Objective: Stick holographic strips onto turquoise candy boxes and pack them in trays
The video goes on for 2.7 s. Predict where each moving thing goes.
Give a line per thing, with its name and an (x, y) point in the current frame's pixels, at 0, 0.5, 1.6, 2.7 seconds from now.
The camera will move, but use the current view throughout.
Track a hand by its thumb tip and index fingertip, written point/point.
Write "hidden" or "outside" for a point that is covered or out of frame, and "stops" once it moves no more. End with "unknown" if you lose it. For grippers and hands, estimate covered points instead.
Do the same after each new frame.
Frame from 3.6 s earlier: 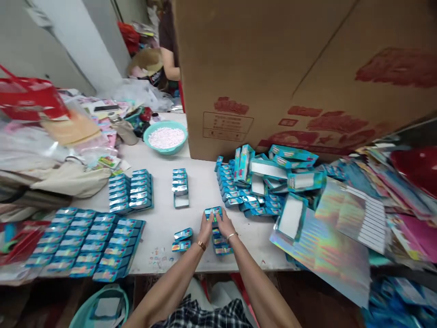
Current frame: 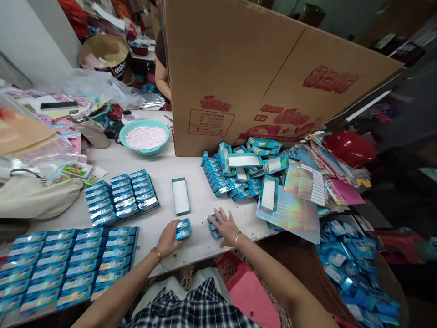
pair of turquoise candy boxes: (183, 229) (184, 208) (186, 217) (184, 214)
three turquoise candy boxes: (215, 227) (209, 206) (179, 198) (180, 197)
left hand: (181, 236)/(181, 220) (180, 214)/(182, 200) (183, 223)/(175, 206) (170, 192)/(174, 190)
right hand: (217, 243)/(208, 217) (214, 212)/(210, 191) (188, 206)/(170, 192) (184, 186)/(182, 186)

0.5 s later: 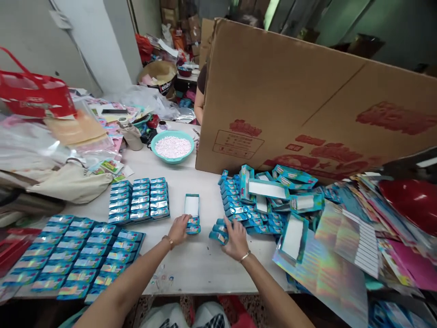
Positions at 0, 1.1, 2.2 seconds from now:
turquoise tray with white base: (192, 208) (192, 208) (189, 220)
pair of turquoise candy boxes: (193, 225) (193, 236) (192, 231)
three turquoise candy boxes: (220, 231) (190, 213) (192, 212)
left hand: (187, 232)/(192, 217) (189, 242)/(184, 221) (183, 206)/(188, 203)
right hand: (224, 241)/(224, 216) (197, 225)/(183, 205) (198, 202)/(195, 201)

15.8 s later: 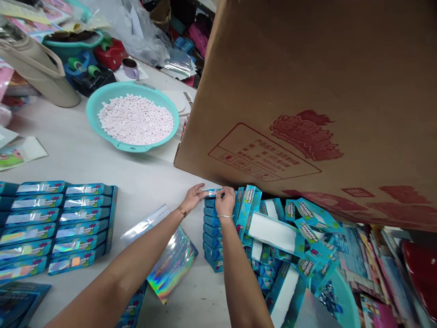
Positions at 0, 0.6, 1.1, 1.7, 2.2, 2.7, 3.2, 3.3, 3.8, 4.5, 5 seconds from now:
holographic sticker sheet: (161, 253) (161, 253) (165, 272) (176, 274) outside outside outside outside (173, 319) stops
holographic strip: hidden hidden hidden hidden hidden hidden hidden hidden outside (219, 207) (217, 202)
left hand: (209, 193)/(206, 185) (203, 192)/(200, 190) (166, 226)/(161, 213) (174, 254)/(173, 248) unknown
right hand: (219, 191)/(219, 195) (224, 193)/(222, 186) (182, 278)/(185, 269) outside/(193, 322) unknown

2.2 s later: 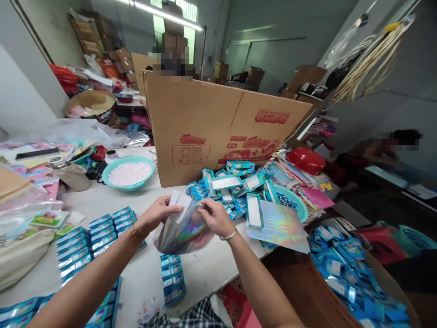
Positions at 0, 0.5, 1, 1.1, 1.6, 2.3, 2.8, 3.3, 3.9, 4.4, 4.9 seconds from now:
holographic sticker sheet: (183, 227) (211, 252) (207, 269) (205, 269) (205, 261) (205, 261) (205, 261) (205, 261) (206, 263) (213, 262) (212, 278)
holographic strip: hidden hidden hidden hidden (206, 214) (195, 189) (196, 191) (195, 187) hidden hidden hidden
left hand: (185, 207)/(184, 202) (210, 224)/(202, 234) (230, 244)/(220, 252) (228, 240)/(217, 249) (201, 216)/(201, 220) (191, 187)/(192, 193) (192, 188)/(194, 192) (190, 201)/(191, 202) (204, 241)/(203, 238) (216, 233)/(215, 237) (220, 242)/(222, 247)
right hand: (199, 208)/(196, 205) (216, 230)/(207, 218) (231, 249)/(223, 243) (232, 248)/(225, 247) (209, 204)/(210, 208) (198, 183)/(198, 185) (199, 184)/(198, 185) (199, 187)/(198, 183) (214, 243)/(212, 234) (222, 236)/(216, 228) (228, 247)/(216, 238)

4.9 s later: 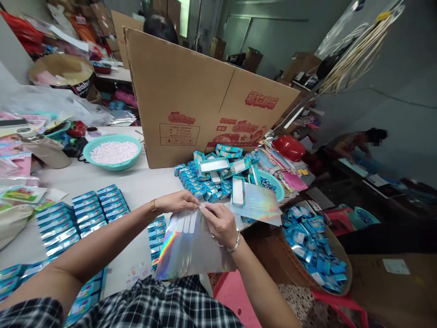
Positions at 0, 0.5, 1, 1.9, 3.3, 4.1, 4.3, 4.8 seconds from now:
holographic sticker sheet: (193, 242) (196, 239) (198, 230) (189, 231) stops
holographic strip: hidden (201, 207) (201, 208) (184, 183) (184, 175) stops
left hand: (201, 209)/(203, 215) (199, 205)/(201, 211) (193, 205)/(194, 210) (181, 178)/(183, 183) (182, 175)/(182, 181) (181, 176)/(180, 175) (182, 177)/(180, 175) (181, 181)/(181, 180)
right hand: (208, 216)/(198, 208) (206, 220)/(197, 210) (205, 204)/(203, 207) (186, 174)/(187, 177) (189, 170)/(189, 171) (190, 172)/(190, 170) (190, 173)/(189, 171) (191, 175)/(189, 172)

